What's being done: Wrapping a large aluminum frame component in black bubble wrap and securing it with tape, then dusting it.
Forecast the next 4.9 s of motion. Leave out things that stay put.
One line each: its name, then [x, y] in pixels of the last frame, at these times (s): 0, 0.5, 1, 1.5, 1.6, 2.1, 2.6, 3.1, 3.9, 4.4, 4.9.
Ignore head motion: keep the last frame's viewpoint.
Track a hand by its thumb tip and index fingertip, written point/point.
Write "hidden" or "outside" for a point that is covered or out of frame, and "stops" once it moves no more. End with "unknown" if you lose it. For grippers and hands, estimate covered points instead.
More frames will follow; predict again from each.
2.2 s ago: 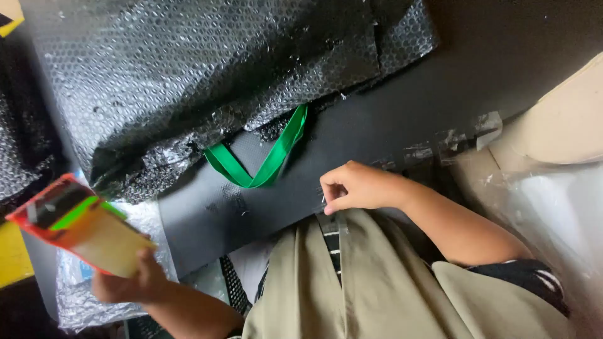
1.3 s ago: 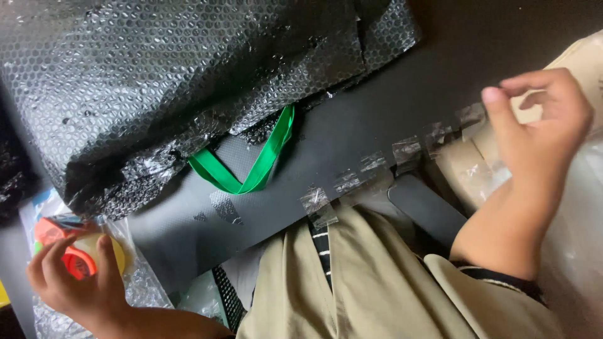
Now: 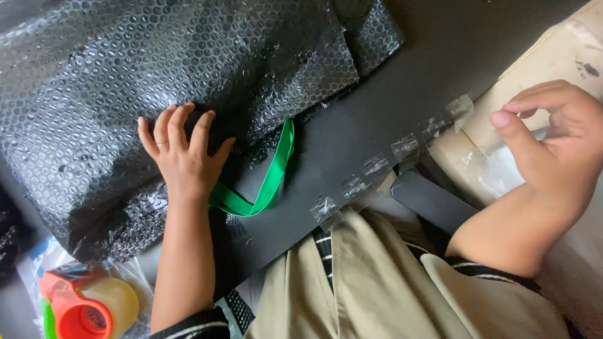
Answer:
large black bubble-wrapped package: [174, 104] [174, 100] [165, 80] [43, 84] [21, 76] [90, 63] [141, 43] [162, 56] [174, 33] [171, 48] [154, 50]
green fabric bag with handles: [261, 184] [261, 184] [268, 178] [220, 92] [216, 87] [246, 91] [248, 68] [251, 65] [280, 40] hidden hidden
left hand: [231, 134]/[208, 115] [226, 134]/[217, 109] [246, 140]/[242, 136] [136, 74]/[143, 78] [131, 74]/[143, 82] [184, 110]/[191, 112] [165, 115]/[178, 113] [203, 116]/[207, 118] [275, 130]/[265, 125] [276, 143]/[276, 125] [275, 145]/[259, 115]
right hand: [495, 108]/[513, 109] [403, 129]/[415, 122] [292, 186]/[268, 174] [237, 57]/[231, 43] [215, 38]/[207, 30] [217, 68]/[220, 37] [297, 159]/[280, 152] outside [228, 98]/[183, 69] [341, 59]/[349, 39] [260, 106]/[246, 101]

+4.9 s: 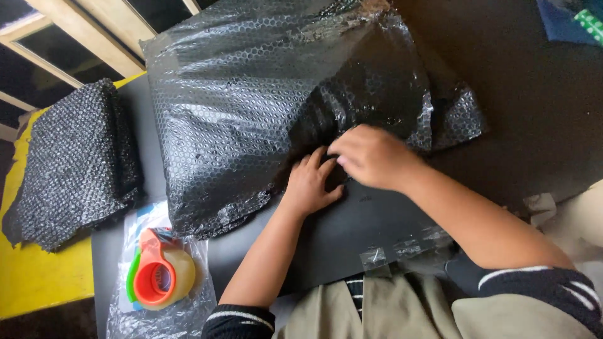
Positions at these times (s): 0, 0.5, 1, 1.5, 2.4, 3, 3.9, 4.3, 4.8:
large black bubble-wrapped package: [287, 104] [283, 96] [283, 95] [286, 90] [285, 89] [282, 93] [276, 97] [279, 81] [281, 84]
clear tape piece: [540, 207] [540, 207] [540, 207] [540, 207] [540, 207] [534, 206] [309, 124] [302, 111] [300, 111]
left hand: [339, 190]/[334, 161] [318, 165]/[323, 162] [298, 143]/[303, 140] [307, 134]/[303, 120] [311, 150]/[295, 124] [315, 149]/[296, 121] [305, 149]/[297, 123] stops
right hand: [340, 155]/[330, 149] [330, 186]/[328, 151] [329, 125]/[327, 128] [315, 106]/[326, 99] [330, 120]/[334, 93] [548, 218]/[523, 220] [321, 134]/[316, 123] [309, 119]/[299, 93] [303, 130]/[301, 120]

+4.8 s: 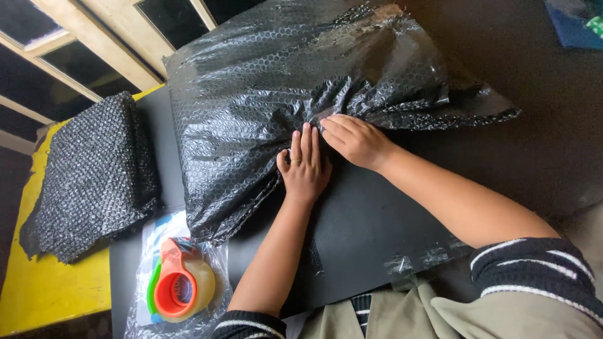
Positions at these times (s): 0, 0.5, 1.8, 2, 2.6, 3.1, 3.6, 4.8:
large black bubble-wrapped package: [301, 94] [300, 92] [320, 110] [317, 107] [323, 103] [322, 98] [325, 89] [295, 104]
left hand: [323, 156]/[315, 129] [320, 164]/[307, 134] [292, 266]/[292, 256] [303, 257]/[298, 238] [321, 223]/[323, 202] [311, 209]/[309, 202] [296, 193]/[287, 197] [265, 189]/[264, 188]
right hand: [324, 139]/[322, 129] [320, 119]/[306, 112] [334, 205]/[318, 204] [336, 207]/[326, 207] [338, 204]/[349, 210] [313, 185]/[314, 177] [307, 196]/[309, 166] [553, 234]/[555, 235]

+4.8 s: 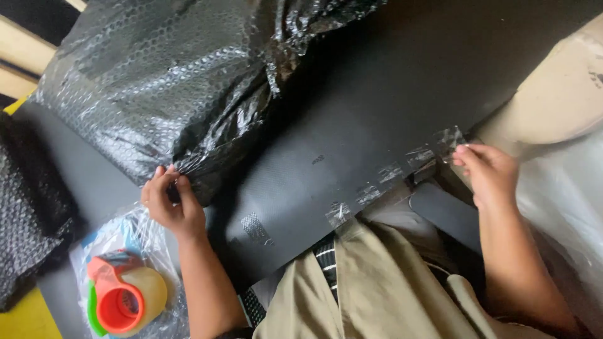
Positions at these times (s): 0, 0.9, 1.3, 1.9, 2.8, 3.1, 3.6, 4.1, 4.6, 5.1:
large black bubble-wrapped package: [179, 75] [176, 66] [172, 64] [179, 60] [190, 85] [180, 93] [174, 82] [171, 80] stops
clear tape piece: [452, 144] [181, 164] [166, 160] [182, 151] hidden hidden hidden hidden hidden hidden
left hand: [177, 176]/[176, 176] [182, 171]/[178, 172] [181, 169]/[177, 170] [185, 173]/[177, 166] [134, 216]/[100, 188] [249, 178]/[232, 156] [309, 167]/[317, 150] [317, 140]/[317, 139] [299, 103]/[296, 93] [321, 133]/[317, 105]
right hand: [460, 147]/[462, 146] [199, 165]/[183, 153] [166, 168]/[171, 160] [200, 157]/[182, 145] [420, 46]/[423, 30] [391, 124]/[390, 109] [338, 126]/[333, 123] [311, 132]/[301, 119] [305, 107]/[305, 85] [306, 87]/[316, 69]

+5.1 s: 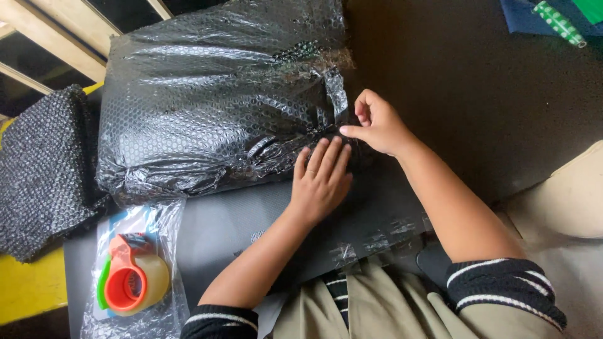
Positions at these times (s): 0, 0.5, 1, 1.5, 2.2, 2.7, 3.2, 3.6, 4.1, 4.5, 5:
large black bubble-wrapped package: [226, 104] [228, 113] [233, 114] [228, 118] [224, 103] [225, 99] [224, 101] [237, 99] [237, 100] [234, 98] [222, 146]
clear tape piece: [434, 221] [434, 221] [439, 220] [415, 247] [324, 133] [323, 123] [329, 122] hidden hidden hidden hidden
left hand: [348, 174]/[350, 149] [347, 172]/[347, 140] [346, 171]/[347, 141] [347, 171]/[348, 144] [342, 176]/[348, 147] [344, 177]/[344, 156] [342, 186]/[331, 176] [307, 197]/[282, 188] [256, 232]/[237, 226] [254, 226]/[232, 217] [240, 247]/[182, 249]
right hand: [343, 129]/[357, 114] [505, 156]/[520, 151] [452, 238]/[445, 233] [429, 254]/[434, 260] [329, 131]/[317, 117] [324, 137]/[326, 132] [323, 145]/[314, 125] [391, 114]/[379, 82] [322, 176]/[326, 123] [364, 97]/[368, 82] [323, 291]/[298, 271]

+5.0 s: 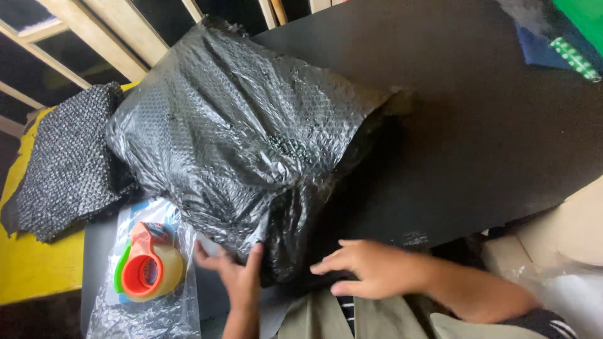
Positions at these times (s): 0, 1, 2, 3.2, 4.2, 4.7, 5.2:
large black bubble-wrapped package: [247, 146] [323, 132] [311, 120] [311, 115] [309, 113] [303, 121] [311, 115]
clear tape piece: [415, 241] [415, 241] [415, 241] [415, 241] [415, 241] [418, 240] [381, 269]
left hand: [255, 244]/[199, 241] [191, 210]/[151, 197] [316, 203]/[313, 176] [308, 180]/[308, 170] [306, 157]/[298, 159] stops
right hand: [334, 292]/[310, 270] [356, 338]/[314, 285] [350, 192]/[339, 178] [338, 155]/[339, 156] [476, 225]/[488, 218] [425, 260]/[427, 257] [398, 262]/[400, 271]

